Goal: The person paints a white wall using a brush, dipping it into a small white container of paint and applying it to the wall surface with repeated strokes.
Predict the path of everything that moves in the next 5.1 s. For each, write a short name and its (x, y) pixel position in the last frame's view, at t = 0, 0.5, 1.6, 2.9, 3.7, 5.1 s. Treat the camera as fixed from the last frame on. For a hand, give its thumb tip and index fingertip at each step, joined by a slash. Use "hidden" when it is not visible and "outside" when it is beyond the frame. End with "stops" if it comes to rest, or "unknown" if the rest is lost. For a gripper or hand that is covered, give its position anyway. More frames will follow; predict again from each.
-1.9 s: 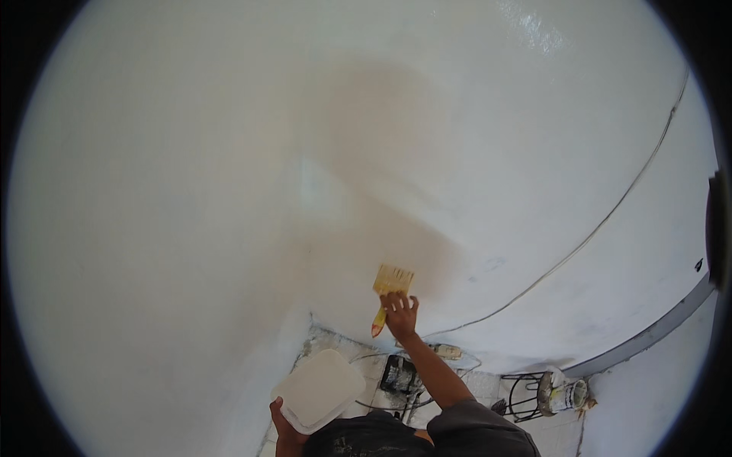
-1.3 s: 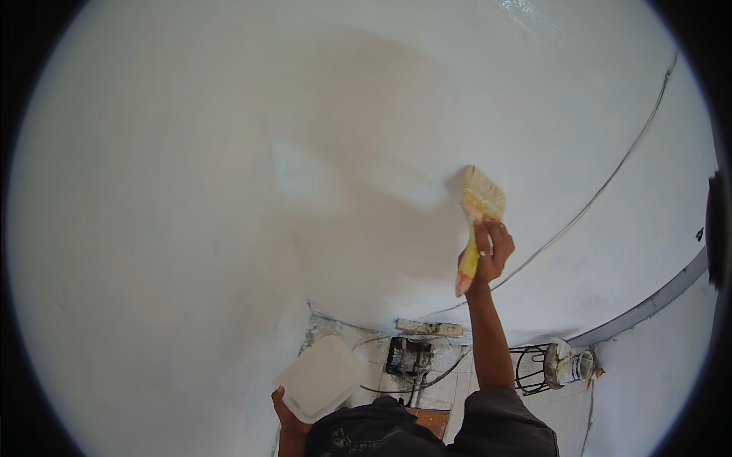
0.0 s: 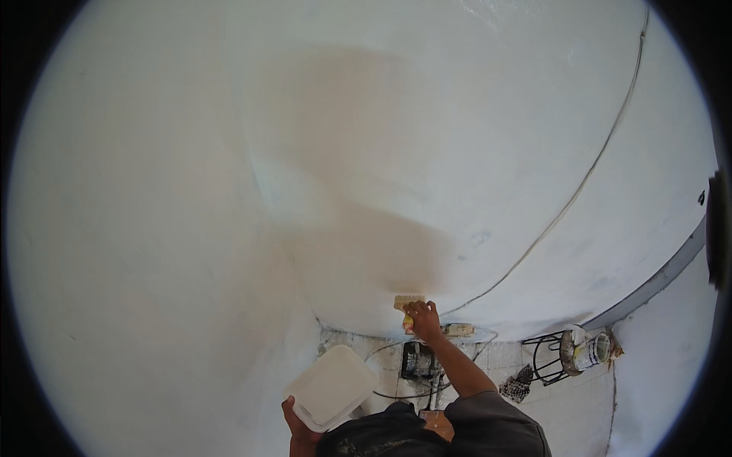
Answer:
wide paintbrush with yellow handle: (408, 311) (445, 242) (387, 287) (363, 368) (392, 338) (373, 357)
small white paint container: (331, 387) (336, 385) (332, 381) (345, 384) (350, 379) (337, 374)
left hand: (290, 397)/(312, 382) (296, 394)/(318, 378) (289, 394)/(311, 378) (298, 382)/(331, 367) (306, 376)/(334, 361) (293, 373)/(319, 360)
right hand: (411, 319)/(406, 306) (444, 266)/(444, 251) (387, 302)/(385, 291) (374, 379)/(363, 367) (403, 335)/(401, 326) (375, 366)/(374, 356)

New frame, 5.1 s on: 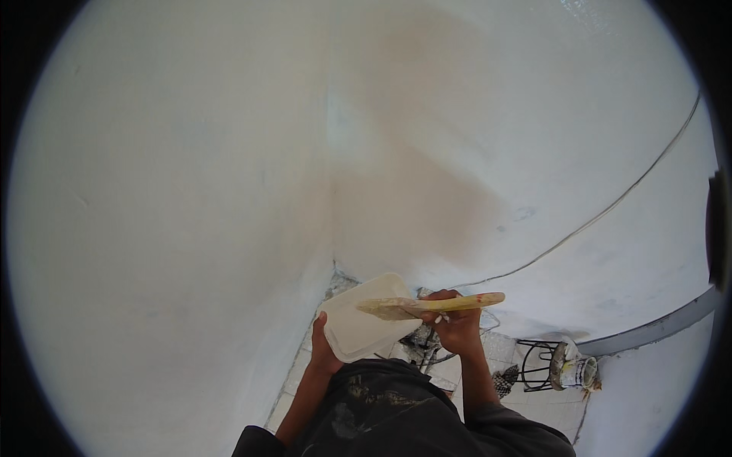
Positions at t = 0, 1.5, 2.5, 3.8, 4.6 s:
wide paintbrush with yellow handle: (419, 306) (522, 58) (501, 127) outside outside
small white paint container: (367, 320) (366, 318) (381, 312) (361, 306) (382, 296)
left hand: (321, 310)/(350, 301) (317, 320)/(347, 307) (334, 314)/(363, 303) (315, 316)/(343, 303) (333, 322)/(356, 304)
right hand: (418, 316)/(420, 305) (526, 82)/(522, 58) (514, 142)/(509, 127) outside unknown

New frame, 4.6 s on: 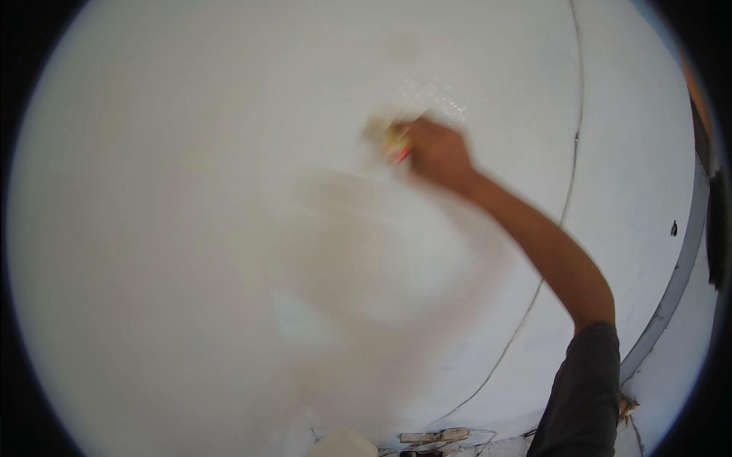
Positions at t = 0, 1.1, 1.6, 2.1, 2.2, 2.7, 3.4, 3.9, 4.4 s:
wide paintbrush with yellow handle: (392, 139) (587, 71) (511, 400) (522, 411) (520, 416) (553, 406) (517, 446) (521, 436) (513, 434)
small white paint container: (341, 447) outside (440, 453) (453, 442) (459, 444) (490, 431) outside outside outside
left hand: outside/(322, 456) outside outside (425, 446)/(440, 435) (436, 444)/(450, 434) (468, 419)/(484, 413) outside/(473, 453) outside outside
right hand: (419, 140)/(405, 127) (581, 78)/(583, 72) (509, 405)/(512, 398) (530, 411)/(530, 406) (529, 415)/(530, 409) (557, 408)/(561, 401) (525, 449)/(522, 443) (522, 439)/(524, 434) (514, 439)/(517, 431)

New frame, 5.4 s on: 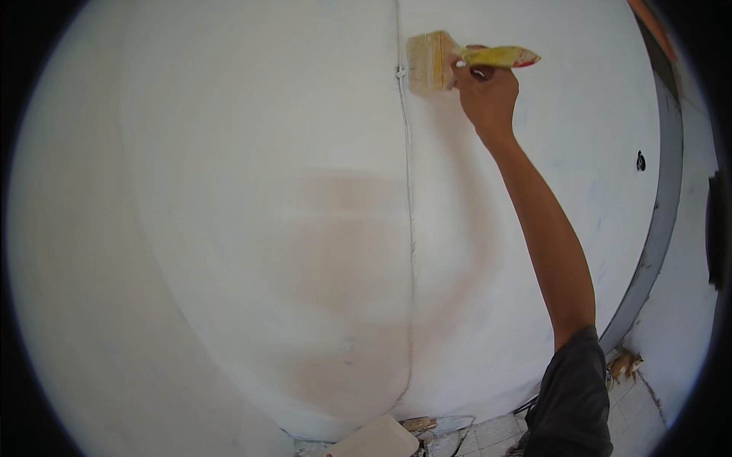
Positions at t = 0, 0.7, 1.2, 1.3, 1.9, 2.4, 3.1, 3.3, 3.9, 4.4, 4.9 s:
wide paintbrush with yellow handle: (455, 58) (461, 48) (477, 122) (488, 75) (438, 219) (461, 112) (508, 51) (480, 235) (518, 79) (473, 286) (450, 365)
small white paint container: (374, 441) (383, 452) outside outside outside outside outside outside outside outside outside
left hand: outside/(352, 445) outside/(356, 456) outside outside outside outside outside outside outside outside outside
right hand: (458, 59)/(474, 54) (463, 53)/(476, 45) (488, 112)/(488, 95) (498, 78)/(497, 58) (465, 217)/(445, 208) (480, 147)/(464, 122) (525, 75)/(511, 55) (491, 265)/(485, 243) (536, 106)/(530, 84) (487, 299)/(478, 288) (458, 375)/(451, 363)

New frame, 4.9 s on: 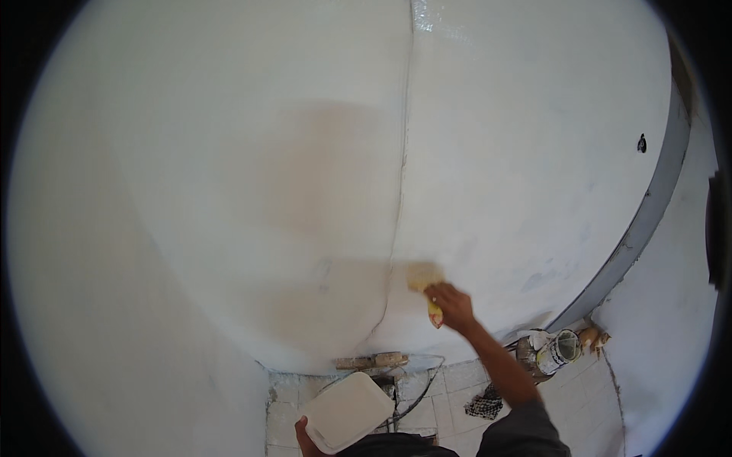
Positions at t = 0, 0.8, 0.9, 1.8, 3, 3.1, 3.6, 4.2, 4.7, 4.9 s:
wide paintbrush with yellow handle: (429, 290) (391, 383) (374, 392) (391, 377) (400, 376) (402, 370) (499, 234) outside (529, 27) outside
small white paint container: (348, 411) (354, 411) (353, 414) (351, 413) (343, 404) (342, 403) (332, 404) (314, 406) (370, 379) (381, 377)
left hand: (301, 416)/(326, 407) (306, 413)/(330, 401) (305, 413)/(330, 402) (309, 411)/(332, 400) (302, 406)/(328, 393) (297, 406)/(326, 394) (311, 426)/(310, 404) (300, 443)/(286, 418) (330, 417)/(343, 403) (344, 414)/(353, 400)
right hand: (436, 302)/(431, 288) (394, 388)/(391, 379) (384, 397)/(377, 391) (406, 372)/(401, 365) (411, 379)/(412, 370) (414, 375)/(411, 366) (506, 252)/(515, 230) (538, 8)/outside (536, 36)/(533, 20) outside

